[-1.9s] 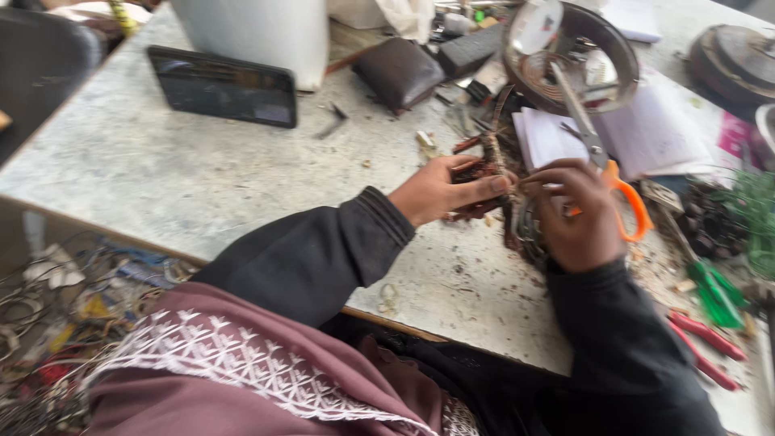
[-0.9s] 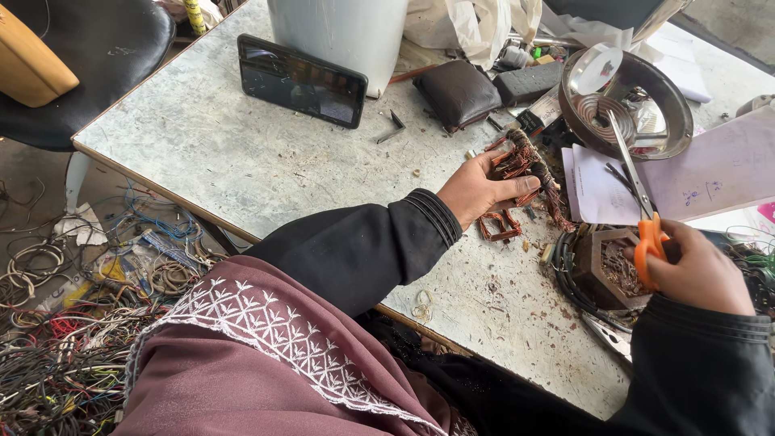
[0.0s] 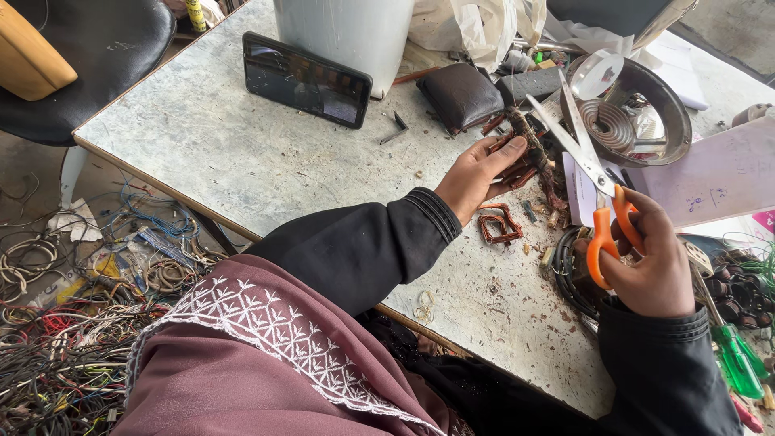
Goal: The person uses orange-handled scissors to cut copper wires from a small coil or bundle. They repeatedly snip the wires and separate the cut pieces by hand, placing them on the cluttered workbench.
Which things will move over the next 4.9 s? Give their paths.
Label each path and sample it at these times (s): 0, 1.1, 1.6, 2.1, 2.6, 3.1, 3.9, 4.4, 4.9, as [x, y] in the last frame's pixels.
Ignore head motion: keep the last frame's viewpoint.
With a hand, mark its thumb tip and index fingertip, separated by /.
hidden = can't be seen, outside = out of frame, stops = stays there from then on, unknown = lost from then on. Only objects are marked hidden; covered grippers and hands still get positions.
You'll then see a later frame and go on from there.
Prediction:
orange-handled scissors: [602, 182] [598, 203] [596, 203] [593, 204] [589, 207] [597, 205] [606, 216] [605, 201] [589, 208]
tied copper wire coil bundle: [526, 148] [550, 153] [547, 148] [540, 148] [543, 152] [542, 163] [546, 159] [542, 149] [540, 146]
left hand: [516, 142]/[525, 144] [526, 171]/[545, 149] [524, 164]/[545, 148] [519, 154]/[544, 134] [520, 146]/[532, 134] [528, 182]/[540, 170] [529, 169]/[544, 153] [532, 176]/[541, 153] [527, 182]/[538, 159]
right hand: [587, 246]/[628, 195] [584, 270]/[619, 185] [580, 275]/[612, 188] [582, 274]/[600, 200] [562, 274]/[581, 206] [548, 271]/[603, 187] [581, 271]/[578, 216] [543, 265]/[621, 209] [545, 266]/[592, 213]

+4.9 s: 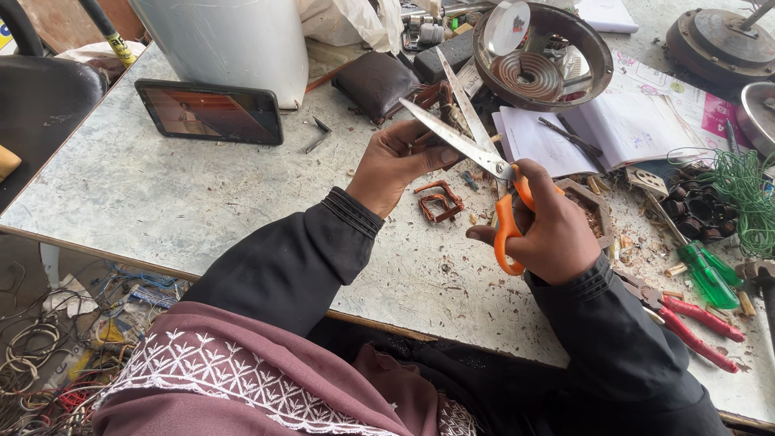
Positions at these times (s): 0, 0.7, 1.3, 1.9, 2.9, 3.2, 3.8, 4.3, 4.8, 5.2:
orange-handled scissors: [500, 168] [516, 157] [498, 163] [498, 164] [499, 164] [497, 166] [497, 166] [498, 163] [493, 162] [487, 160]
tied copper wire coil bundle: [444, 119] [439, 119] [424, 142] [433, 148] [431, 138] [432, 133] [432, 124] [432, 120] [438, 108] [441, 112]
left hand: [443, 157]/[447, 131] [435, 130]/[443, 119] [413, 110]/[425, 128] [429, 126]/[434, 140] [427, 123]/[430, 132] [425, 126]/[429, 125] [422, 119]/[421, 117] [429, 131]/[426, 109] [424, 129]/[424, 98] [437, 142]/[434, 109]
right hand: [483, 234]/[515, 171] [491, 214]/[527, 175] [484, 217]/[518, 176] [483, 219]/[518, 173] [488, 217]/[520, 175] [486, 220]/[516, 175] [483, 223]/[514, 171] [484, 223]/[517, 164] [496, 231]/[520, 161] [490, 230]/[509, 151]

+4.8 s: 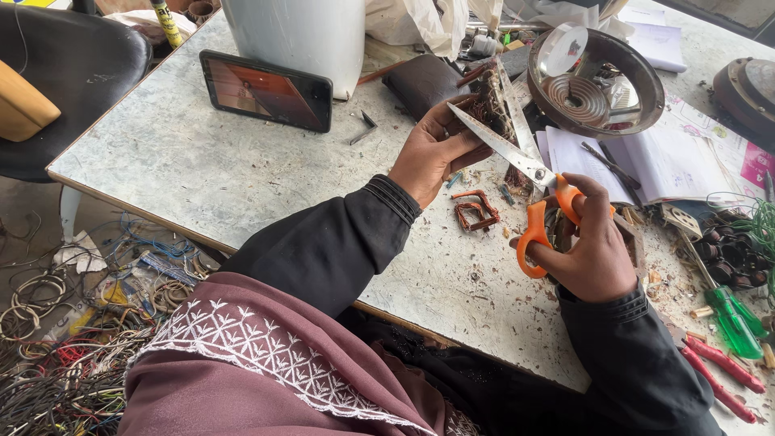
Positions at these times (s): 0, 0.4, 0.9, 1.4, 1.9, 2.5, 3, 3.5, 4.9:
orange-handled scissors: [540, 174] [537, 172] [534, 176] [533, 175] [534, 170] [533, 174] [528, 178] [538, 176] [573, 163]
tied copper wire coil bundle: [493, 114] [496, 119] [490, 124] [486, 107] [479, 107] [480, 117] [480, 116] [477, 108] [457, 111]
left hand: [475, 133]/[479, 103] [487, 147]/[488, 115] [485, 143]/[484, 114] [473, 123]/[478, 97] [469, 125]/[467, 100] [480, 139]/[478, 112] [477, 135]/[476, 107] [469, 126]/[470, 99] [470, 124]/[459, 105]
right hand: [533, 244]/[569, 177] [529, 242]/[560, 166] [538, 240]/[544, 183] [550, 239]/[538, 202] [540, 238]/[560, 168] [540, 242]/[553, 173] [536, 246]/[536, 192] [514, 250]/[557, 174] [568, 218]/[603, 176]

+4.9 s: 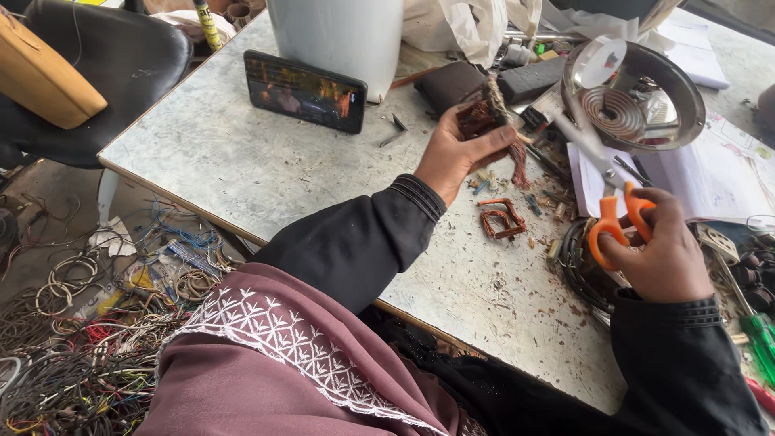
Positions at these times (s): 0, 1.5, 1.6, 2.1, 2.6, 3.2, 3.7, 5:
orange-handled scissors: [610, 177] [592, 190] [592, 190] [592, 190] [592, 190] [585, 197] [594, 197] [584, 174]
tied copper wire coil bundle: [493, 119] [558, 204] [560, 206] [558, 190] [553, 184] [519, 148] [488, 113] [469, 83]
left hand: [506, 133]/[495, 113] [549, 225]/[562, 191] [552, 228]/[563, 197] [549, 217]/[557, 171] [547, 211]/[553, 172] [534, 171]/[521, 140] [503, 127]/[488, 106] [474, 95]/[463, 76]
right hand: [602, 232]/[641, 192] [564, 237]/[572, 230] [567, 238]/[572, 233] [567, 232]/[587, 213] [601, 219]/[604, 203] [597, 248]/[633, 221] [617, 251]/[638, 219] [594, 243]/[621, 182]

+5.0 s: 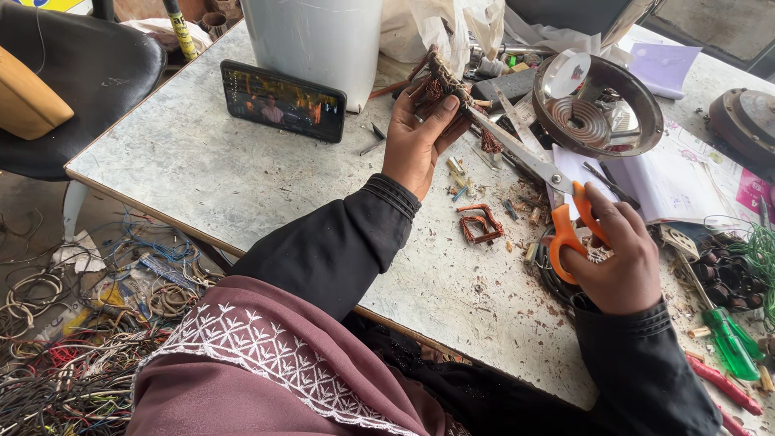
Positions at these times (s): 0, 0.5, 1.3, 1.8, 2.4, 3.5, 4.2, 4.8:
orange-handled scissors: [556, 178] [549, 180] [560, 178] [555, 180] [553, 179] [544, 178] [535, 199] [542, 185]
tied copper wire coil bundle: [446, 92] [442, 93] [464, 102] [443, 90] [434, 96] [441, 91] [454, 98] [456, 90]
left hand: [451, 103]/[440, 86] [454, 108]/[438, 88] [462, 117]/[457, 96] [454, 108]/[438, 86] [460, 109]/[445, 86] [454, 108]/[449, 94] [463, 111]/[458, 97] [458, 104]/[456, 85]
right hand: [567, 244]/[589, 186] [550, 247]/[581, 189] [558, 248]/[592, 185] [554, 249]/[589, 186] [551, 247]/[588, 182] [544, 246]/[576, 190] [543, 254]/[549, 208] [545, 254]/[566, 197]

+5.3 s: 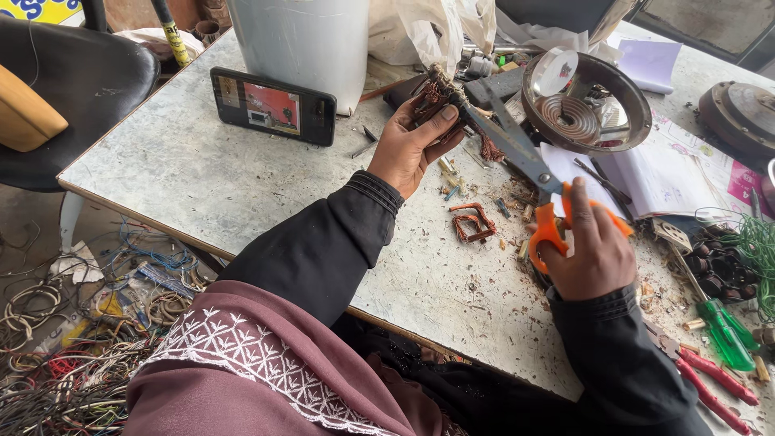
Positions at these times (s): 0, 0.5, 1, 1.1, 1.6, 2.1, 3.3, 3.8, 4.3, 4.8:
orange-handled scissors: [544, 179] [548, 177] [549, 180] [546, 181] [544, 182] [548, 184] [531, 191] [528, 204] [525, 195] [538, 185]
tied copper wire coil bundle: [443, 99] [434, 93] [424, 92] [423, 91] [428, 90] [439, 96] [443, 107] [447, 109] [450, 110] [453, 123]
left hand: [449, 113]/[448, 98] [442, 108]/[437, 88] [434, 100]/[431, 86] [433, 101]/[431, 84] [432, 104]/[437, 83] [431, 102]/[444, 92] [461, 128]/[450, 101] [456, 123]/[450, 105] [457, 126]/[451, 109] [462, 137]/[455, 119]
right hand: [544, 239]/[579, 178] [551, 241]/[584, 177] [553, 244]/[583, 179] [552, 245]/[581, 180] [550, 244]/[578, 179] [553, 231]/[585, 184] [523, 248]/[558, 194] [535, 259]/[538, 211] [546, 264]/[539, 212] [531, 235]/[573, 180]

